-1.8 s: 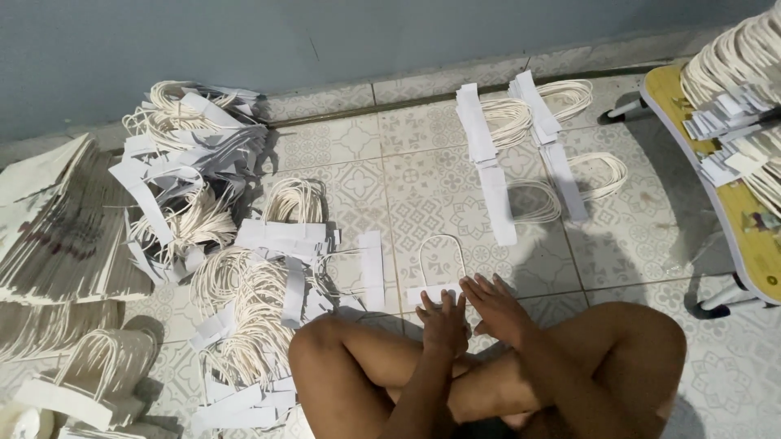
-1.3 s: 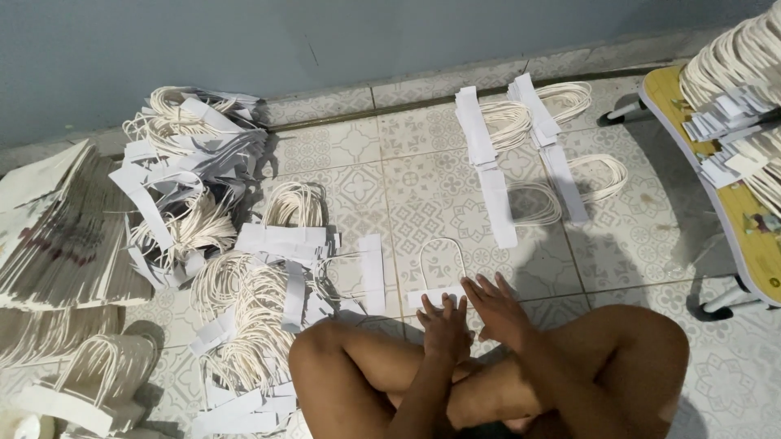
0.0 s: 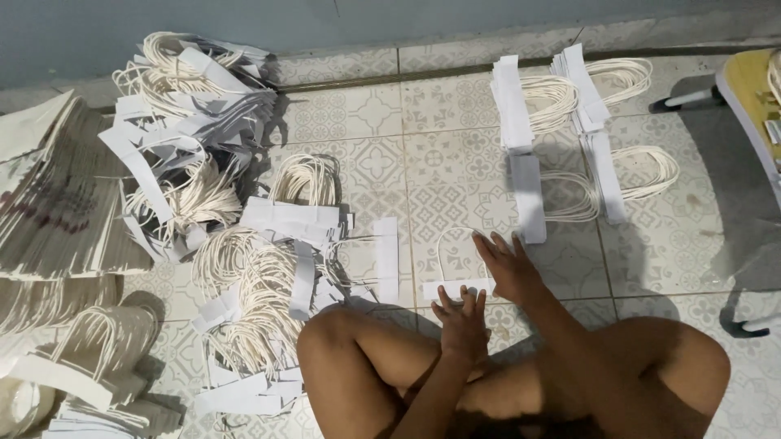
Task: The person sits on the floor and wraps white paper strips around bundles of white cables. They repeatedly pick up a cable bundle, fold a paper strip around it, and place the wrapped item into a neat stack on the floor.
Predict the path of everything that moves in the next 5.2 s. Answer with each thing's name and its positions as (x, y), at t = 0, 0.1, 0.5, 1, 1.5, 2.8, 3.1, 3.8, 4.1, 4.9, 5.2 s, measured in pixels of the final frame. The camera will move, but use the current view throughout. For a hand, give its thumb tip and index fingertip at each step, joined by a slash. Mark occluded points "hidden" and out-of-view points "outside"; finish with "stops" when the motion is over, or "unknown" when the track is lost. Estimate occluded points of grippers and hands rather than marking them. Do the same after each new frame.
white cord loop with paper strip: (458, 284) (458, 284) (458, 282) (465, 286) (465, 287) (531, 200) stops
left hand: (491, 331)/(482, 290) (491, 331)/(483, 291) (491, 332)/(482, 292) (451, 314)/(456, 292) (450, 301)/(455, 290) (527, 169)/(534, 174) (542, 171)/(548, 172) (540, 186)/(545, 180) (499, 231)/(510, 221) (423, 292)/(421, 277) (407, 293)/(388, 279)
right hand: (495, 295)/(476, 235) (499, 289)/(478, 240) (495, 315)/(484, 276) (492, 320)/(488, 291) (511, 311)/(484, 284) (545, 218)/(557, 199) (544, 210)/(554, 197) (542, 216)/(549, 203) (534, 235)/(540, 223) (493, 290)/(493, 288) (424, 267)/(419, 262)

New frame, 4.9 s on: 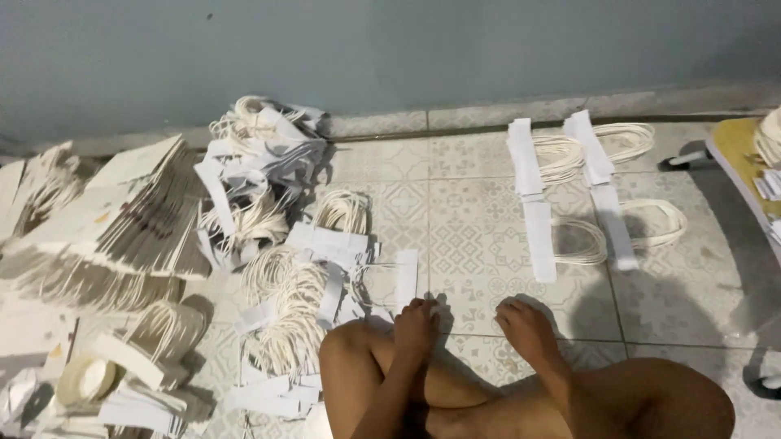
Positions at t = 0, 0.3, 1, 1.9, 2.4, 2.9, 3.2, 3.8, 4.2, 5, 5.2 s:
white cord loop with paper strip: (404, 280) (404, 280) (404, 285) (408, 284) (450, 283) (484, 319) stops
left hand: (434, 315)/(434, 301) (420, 314)/(404, 300) (415, 315)/(404, 304) (416, 311)/(404, 304) (434, 311)/(435, 296) (467, 328)/(471, 312) (462, 333)/(470, 314) (459, 337)/(464, 319) (442, 342)/(448, 336) (439, 344)/(442, 338) (437, 345)/(441, 338)
right hand: (499, 318)/(500, 317) (436, 290)/(432, 286) (413, 274)/(401, 280) (416, 277)/(404, 278) (460, 289)/(456, 276) (495, 332)/(496, 313) (493, 331)/(494, 315) (490, 331)/(491, 316) (489, 332)/(491, 317) (450, 350)/(457, 330) (478, 351)/(490, 320)

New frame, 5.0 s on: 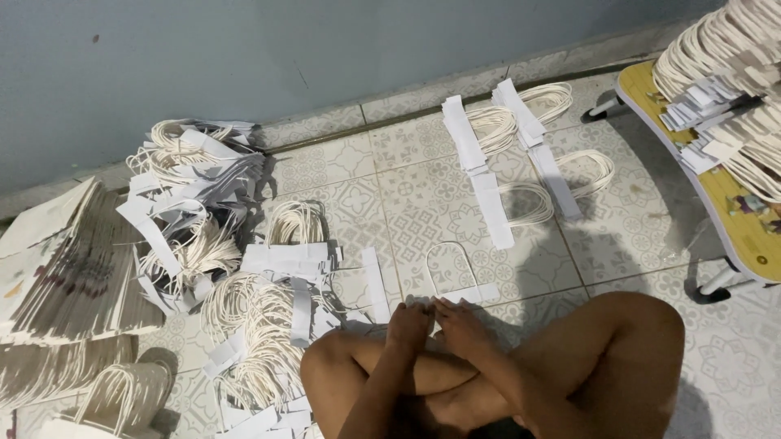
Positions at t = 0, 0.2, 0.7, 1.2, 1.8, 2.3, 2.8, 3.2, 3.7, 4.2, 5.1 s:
right hand: (432, 334)/(435, 313) (459, 329)/(464, 296) (484, 326)/(496, 287) (486, 327)/(496, 286) (439, 339)/(433, 294) (436, 344)/(430, 305) (506, 325)/(516, 282) (503, 327)/(514, 282) (484, 320)/(490, 278) (433, 345)/(429, 303) (474, 325)/(480, 290)

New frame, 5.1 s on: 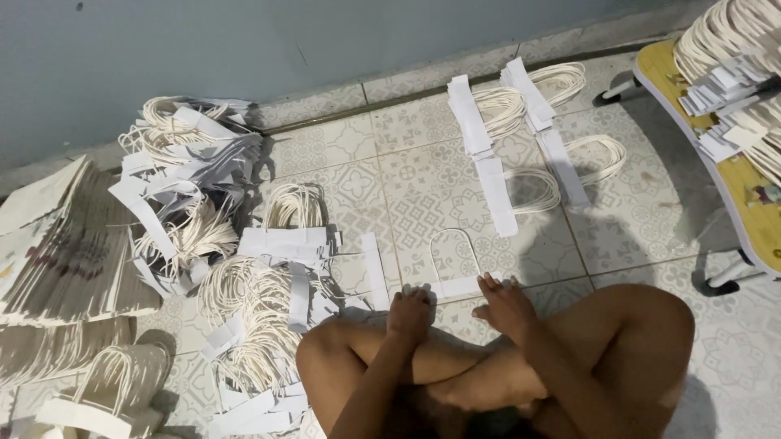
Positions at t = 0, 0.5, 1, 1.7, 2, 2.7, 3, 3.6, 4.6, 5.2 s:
left hand: (422, 320)/(425, 310) (421, 320)/(427, 312) (426, 314)/(428, 303) (459, 313)/(462, 282) (489, 315)/(476, 280) (483, 317)/(473, 285) (484, 322)/(471, 290) (483, 322)/(471, 285) (488, 326)/(472, 301) (486, 325)/(471, 282)
right hand: (473, 313)/(480, 278) (476, 311)/(487, 279) (483, 298)/(486, 270) (478, 278)/(480, 272) (459, 269)/(464, 250) (462, 295)/(458, 285) (458, 289)/(461, 270) (450, 263)/(454, 231) (437, 295)/(432, 270) (429, 273)/(425, 242)

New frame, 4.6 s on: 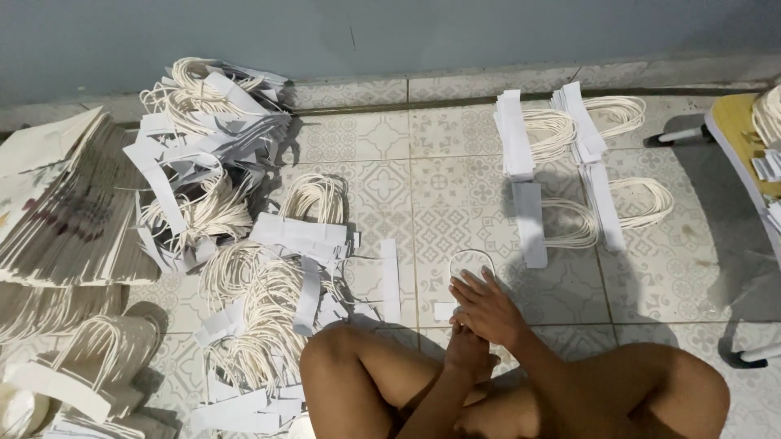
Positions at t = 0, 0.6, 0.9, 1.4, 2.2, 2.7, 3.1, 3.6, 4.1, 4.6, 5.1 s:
white cord loop with paper strip: (472, 305) (468, 308) (468, 306) (474, 307) (468, 308) (472, 307) (472, 306) (482, 310) (479, 310) (476, 305) (517, 235)
left hand: (501, 360)/(486, 329) (501, 360)/(490, 312) (499, 359)/(490, 312) (502, 360)/(491, 317) (500, 358)/(489, 313) (500, 358)/(491, 313) (492, 354)/(489, 314) (469, 327)/(483, 313) (444, 318)/(451, 305) (444, 311)/(445, 300) (498, 194)/(507, 197)
right hand: (453, 319)/(451, 291) (448, 295)/(449, 261) (446, 286)/(456, 256) (484, 314)/(494, 281) (471, 302)/(488, 261) (468, 291)/(486, 249) (507, 313)/(510, 279) (506, 325)/(505, 302) (510, 320)/(508, 307) (513, 312)/(505, 305) (525, 264)/(536, 251)

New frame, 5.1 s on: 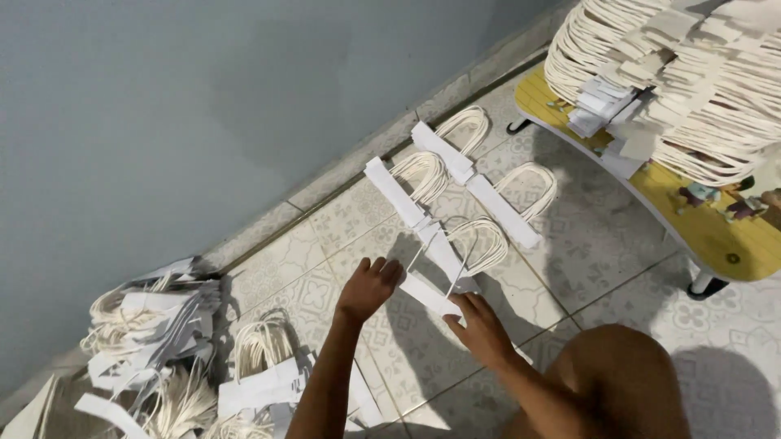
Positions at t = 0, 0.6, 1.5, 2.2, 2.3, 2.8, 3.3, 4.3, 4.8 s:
white cord loop with paper strip: (430, 291) (450, 254) (450, 264) stops
white cord loop with paper strip: (362, 394) (362, 394) (362, 394) (362, 394) (362, 394) (362, 394) (362, 376) (443, 377) (439, 378)
left hand: (385, 271)/(393, 271) (431, 228)/(441, 221) (415, 369)/(415, 354) (426, 412)/(426, 402) (426, 410)/(421, 400) (378, 416)/(363, 405) (380, 398)/(371, 399) (425, 398)/(424, 385) (425, 400)/(422, 381)
right hand: (446, 316)/(448, 299) (452, 285)/(464, 264) (452, 343)/(457, 341) (468, 382)/(477, 381) (469, 381)/(476, 378) (364, 358)/(386, 354) (358, 382)/(358, 393) (450, 396)/(444, 378) (447, 397)/(439, 376)

